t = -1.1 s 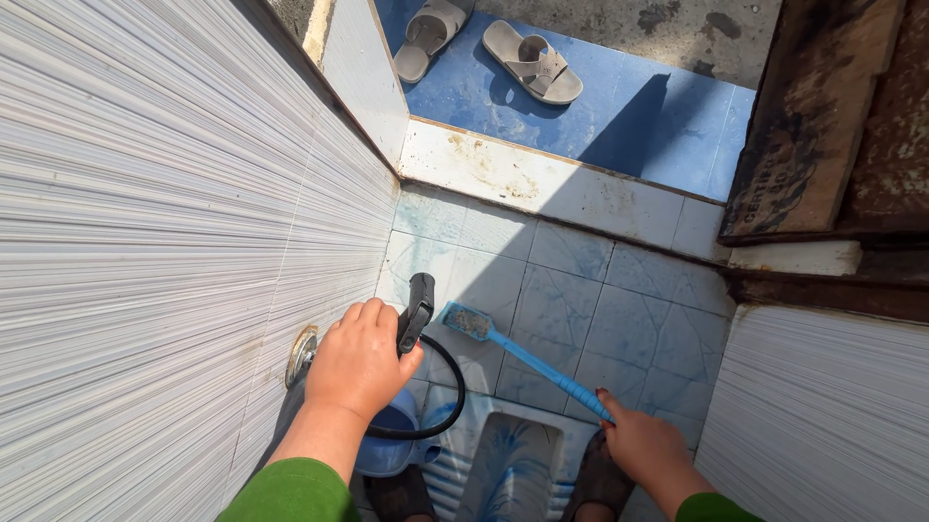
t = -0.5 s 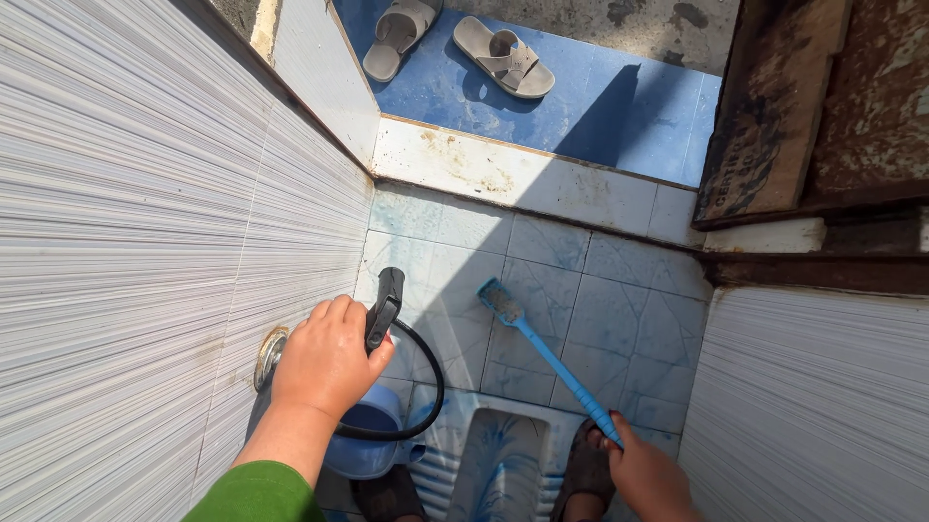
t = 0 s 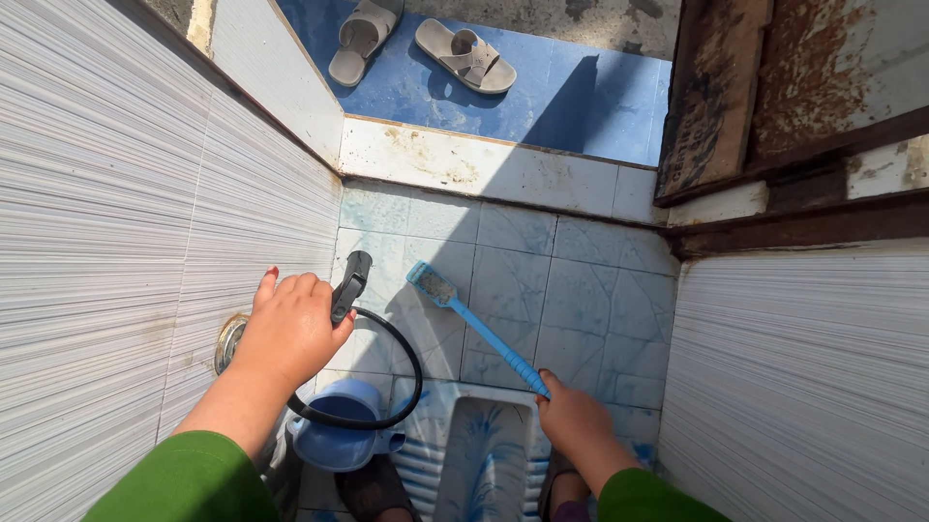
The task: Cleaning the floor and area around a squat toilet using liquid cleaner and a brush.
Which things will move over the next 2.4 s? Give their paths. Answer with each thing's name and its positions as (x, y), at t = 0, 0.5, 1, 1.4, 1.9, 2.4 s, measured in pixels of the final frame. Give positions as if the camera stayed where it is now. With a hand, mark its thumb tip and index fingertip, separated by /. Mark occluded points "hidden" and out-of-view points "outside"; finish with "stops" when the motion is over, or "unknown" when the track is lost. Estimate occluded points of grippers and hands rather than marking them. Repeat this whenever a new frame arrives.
blue long-handled scrub brush: (479, 328) (476, 323) (562, 313) (587, 359) (485, 341) (479, 286)
black bidet sprayer with hose: (350, 287) (461, 336) (466, 350) (469, 348) (465, 336) (461, 327)
left hand: (352, 314)/(327, 302) (467, 362)/(436, 353) (468, 366)/(446, 361) (470, 363)/(452, 354) (469, 350)/(449, 345) (469, 350)/(442, 345)
right hand: (544, 398)/(549, 373) (530, 399)/(540, 377) (584, 397)/(597, 382) (614, 440)/(624, 423) (549, 404)/(555, 381) (531, 364)/(545, 349)

